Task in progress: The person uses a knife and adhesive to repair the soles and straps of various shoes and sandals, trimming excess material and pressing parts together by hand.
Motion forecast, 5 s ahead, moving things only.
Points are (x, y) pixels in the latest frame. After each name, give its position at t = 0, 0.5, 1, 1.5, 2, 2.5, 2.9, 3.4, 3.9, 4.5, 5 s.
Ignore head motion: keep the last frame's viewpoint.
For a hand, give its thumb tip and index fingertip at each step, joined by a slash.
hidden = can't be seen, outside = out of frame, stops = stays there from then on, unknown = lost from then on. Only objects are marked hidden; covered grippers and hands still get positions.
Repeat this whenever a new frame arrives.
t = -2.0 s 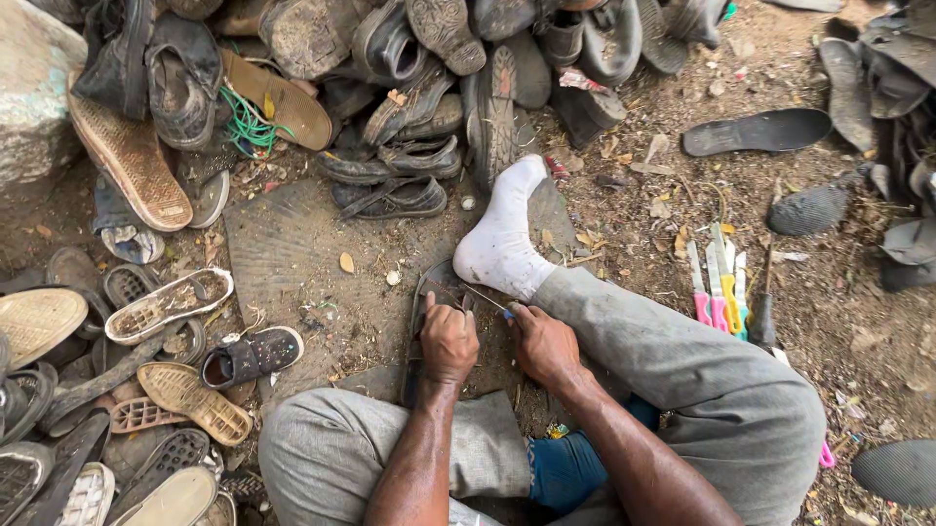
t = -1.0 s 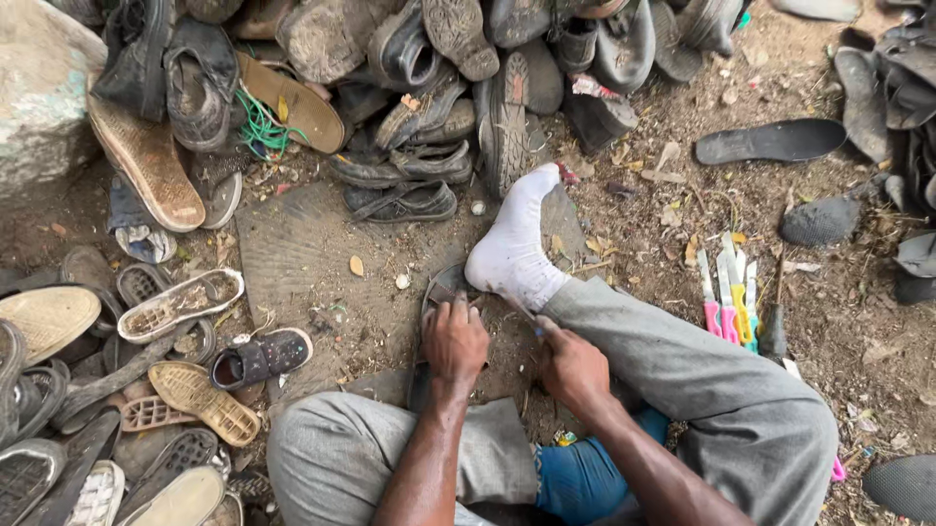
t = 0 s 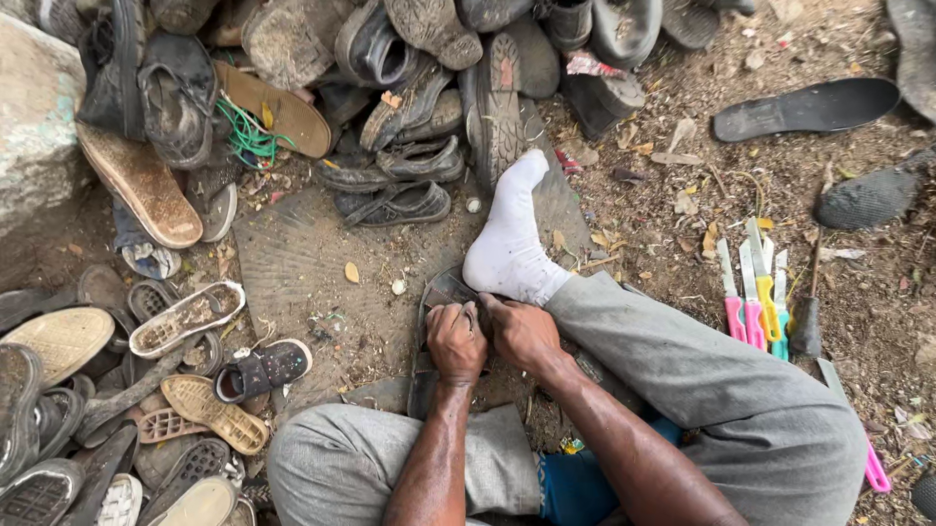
blue-handled knife: (498, 304) (490, 312) (497, 335) (493, 347) (493, 347) (475, 338) (467, 341) (475, 353) (505, 351) (453, 291) (454, 311)
dark sandal sole: (443, 292) (445, 297) (454, 332) (445, 318) (452, 307) (448, 313) (446, 322) (453, 317) (449, 327) stops
brown leather strap: hidden hidden (454, 314) (446, 304) (455, 292) (444, 298) (444, 305) (440, 307) (409, 289) (387, 269) (396, 277)
left hand: (472, 305)/(470, 313) (473, 308)/(468, 308) (402, 299)/(398, 296) (492, 356)/(450, 329) (458, 331)/(435, 312) (456, 337)/(432, 329) (453, 341)/(427, 337) (447, 342)/(424, 335) (425, 311)/(377, 272) (420, 278)/(345, 254) (409, 281)/(342, 263)
right hand: (498, 314)/(481, 294) (521, 346)/(500, 312) (518, 368)/(506, 337) (507, 360)/(497, 346) (503, 358)/(494, 338) (493, 351)/(483, 341) (475, 349)/(484, 357) (482, 363)/(484, 364) (524, 363)/(524, 361) (454, 294)/(459, 298) (463, 323)/(469, 319)

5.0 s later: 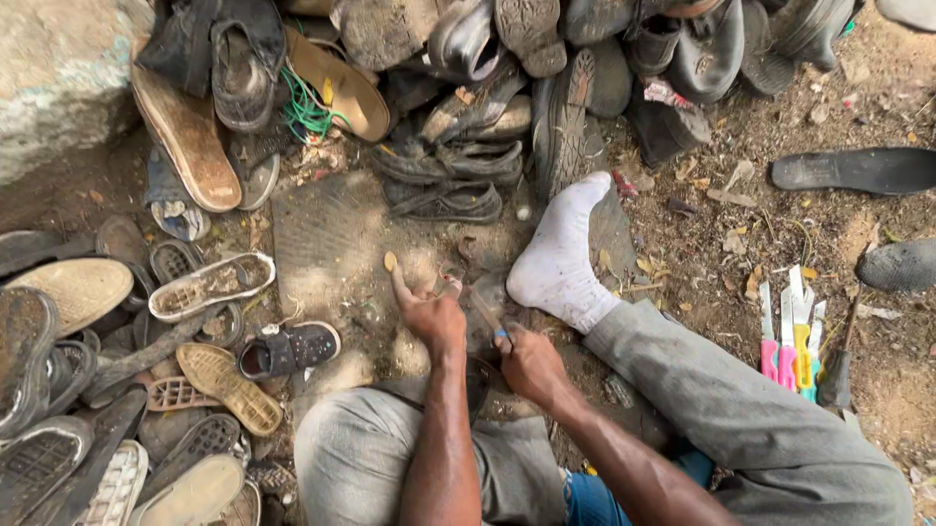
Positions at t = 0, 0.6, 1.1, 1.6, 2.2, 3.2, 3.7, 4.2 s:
blue-handled knife: (491, 324) (470, 347) (461, 324) (466, 329) (473, 336) (570, 383) (576, 359) (523, 323)
dark sandal sole: (480, 329) (480, 329) (482, 305) (484, 309) (477, 346) (498, 329) (508, 298) (506, 313)
brown leather strap: (443, 283) (395, 305) (413, 288) (413, 295) (401, 301) outside stops
left hand: (454, 289)/(388, 262) (419, 292)/(368, 287) (451, 308)/(447, 315) (440, 314)/(435, 318) (393, 301)/(397, 303) (500, 353)/(492, 357) (526, 327)/(514, 324) (502, 330)/(503, 335)
right hand: (501, 338)/(504, 334) (491, 363)/(492, 366) (464, 326)/(476, 333) (466, 345)/(474, 347) (489, 357)/(494, 355) (579, 413)/(572, 417) (588, 391)/(581, 378) (541, 337)/(537, 336)

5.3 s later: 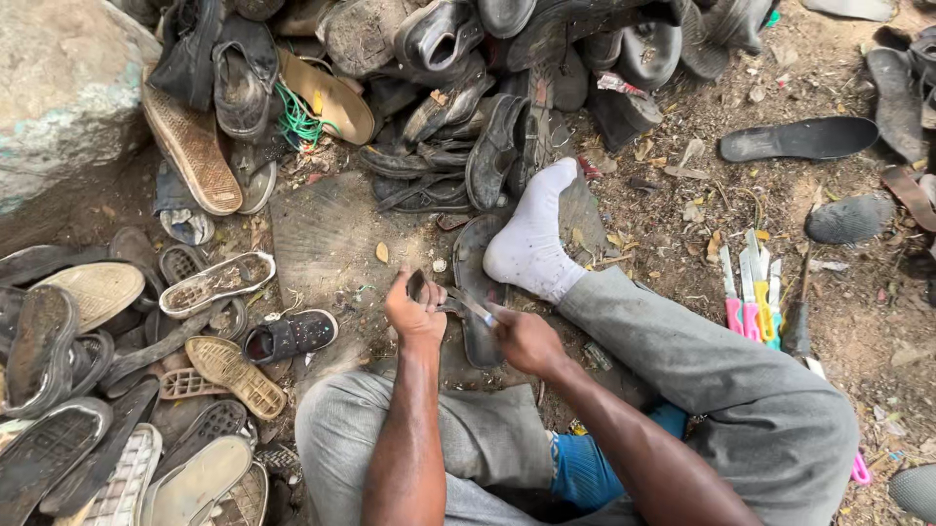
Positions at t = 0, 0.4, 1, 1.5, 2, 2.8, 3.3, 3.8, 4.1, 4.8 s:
blue-handled knife: (472, 307) (465, 314) (519, 386) (518, 299) (537, 315) (663, 176) (454, 352) (573, 312) (571, 316) (474, 325)
dark sandal strap piece: (426, 289) (427, 291) (326, 305) hidden hidden hidden hidden hidden hidden hidden
black leather lace-up shoe: (600, 15) (600, 15) (600, 15) (600, 15) (600, 15) (633, 181) (430, 307) (451, 283) (465, 282) (465, 293)
left hand: (400, 270)/(411, 284) (415, 262)/(425, 269) (333, 280)/(344, 276) (558, 294)/(554, 270) (472, 310)/(464, 325) (472, 307)/(467, 296) (422, 317)/(430, 316) (484, 339)/(447, 330) (467, 332)/(475, 340) (459, 326)/(450, 336)
right hand: (499, 324)/(486, 303) (488, 316)/(474, 305) (557, 405)/(532, 384) (551, 342)/(551, 320) (549, 340)/(549, 317) (666, 201)/(664, 177) (452, 390)/(450, 366) (573, 343)/(566, 351) (574, 352)/(572, 368) (507, 355)/(498, 331)

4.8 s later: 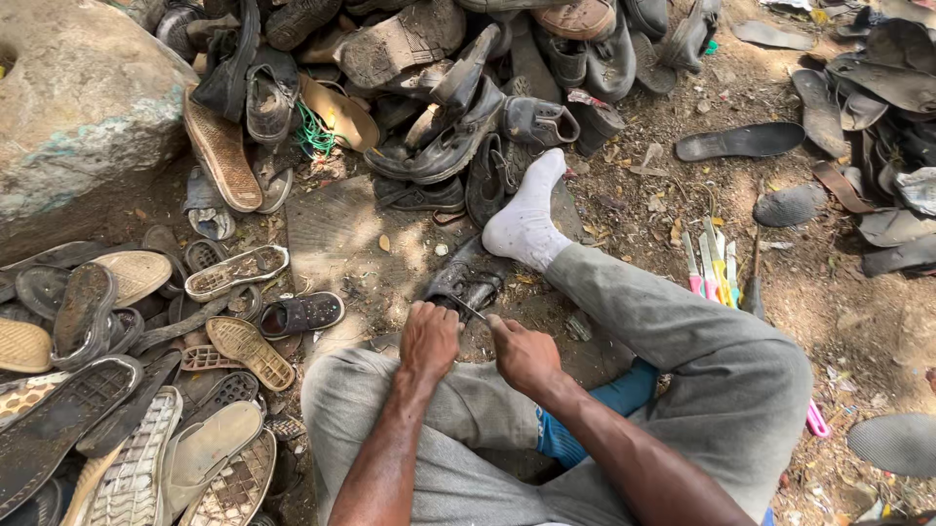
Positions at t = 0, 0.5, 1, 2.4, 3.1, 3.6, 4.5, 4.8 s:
blue-handled knife: (471, 311) (483, 323) (473, 320) (517, 365) (519, 392) (537, 387) (557, 367) (557, 354)
black leather lace-up shoe: (462, 285) (466, 280) (466, 281) (513, 295) (528, 303) (537, 296) (559, 283) (557, 288)
left hand: (456, 317)/(448, 328) (460, 315)/(455, 321) (446, 316)/(447, 318) (519, 323)/(521, 321) (504, 314)/(514, 316) (532, 360)/(523, 354) (573, 309)/(569, 307) (572, 303)/(570, 304)
right hand: (502, 337)/(493, 317) (509, 361)/(502, 341) (496, 352)/(491, 337) (515, 367)/(517, 360) (511, 414)/(518, 412) (537, 393)/(536, 395) (554, 382)/(558, 381) (550, 363)/(556, 359)

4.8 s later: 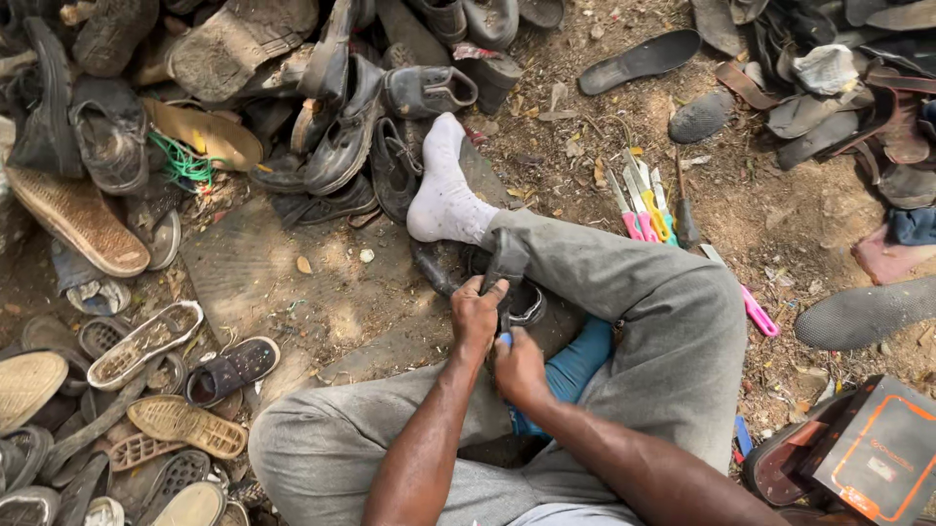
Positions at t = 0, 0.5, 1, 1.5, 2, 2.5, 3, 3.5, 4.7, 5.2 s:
blue-handled knife: (505, 333) (502, 347) (508, 306) (513, 306) (501, 311) (500, 316) (505, 312) (503, 305) (520, 270) (456, 296)
black leather lace-up shoe: (477, 282) (484, 283) (460, 300) (457, 295) (454, 297) (466, 302) (504, 285) (504, 285) (382, 305) (370, 312)
gray insole: hidden hidden hidden hidden hidden hidden (428, 324) outside outside outside
long black insole: hidden (484, 313) (484, 313) (484, 313) (468, 333) (459, 346) (454, 353) hidden (768, 173) (768, 173)
left hand: (504, 281)/(504, 282) (462, 272)/(464, 262) (488, 343)/(478, 352) (495, 343)/(471, 311) (498, 339)/(456, 304) (451, 317)/(450, 323) (409, 330)/(402, 339) (540, 138)/(530, 62) (423, 256)/(418, 272) (438, 285)/(420, 288)
right hand: (500, 345)/(505, 338) (503, 366)/(509, 360) (541, 326)/(531, 314) (538, 324)/(541, 324) (520, 322)/(517, 316) (519, 325)/(513, 322) (528, 326)/(525, 320) (524, 320)/(521, 315) (530, 294)/(525, 287) (473, 309)/(476, 311)

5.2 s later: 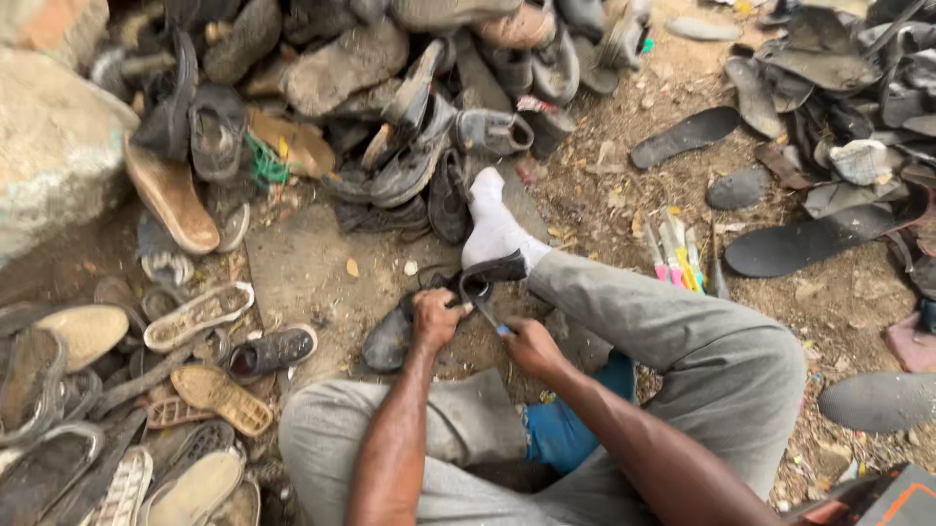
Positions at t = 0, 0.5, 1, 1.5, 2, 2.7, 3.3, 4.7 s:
blue-handled knife: (490, 319) (482, 326) (482, 341) (462, 386) (481, 361) (476, 359) (484, 355) (490, 318)
black leather lace-up shoe: (409, 321) (407, 317) (427, 322) (429, 317) (444, 302) (456, 300) (454, 302) (422, 297)
left hand: (473, 307)/(456, 307) (469, 291)/(461, 294) (464, 287)/(465, 284) (465, 289)/(434, 275) (474, 308)/(462, 326) (456, 295)/(456, 312) (444, 296)/(438, 311) (436, 275)/(410, 246)
right hand: (505, 333)/(507, 336) (486, 338)/(488, 340) (484, 359)/(488, 359) (463, 398)/(468, 400) (481, 371)/(484, 372) (473, 377)/(470, 392) (488, 371)/(480, 373) (493, 331)/(491, 309)

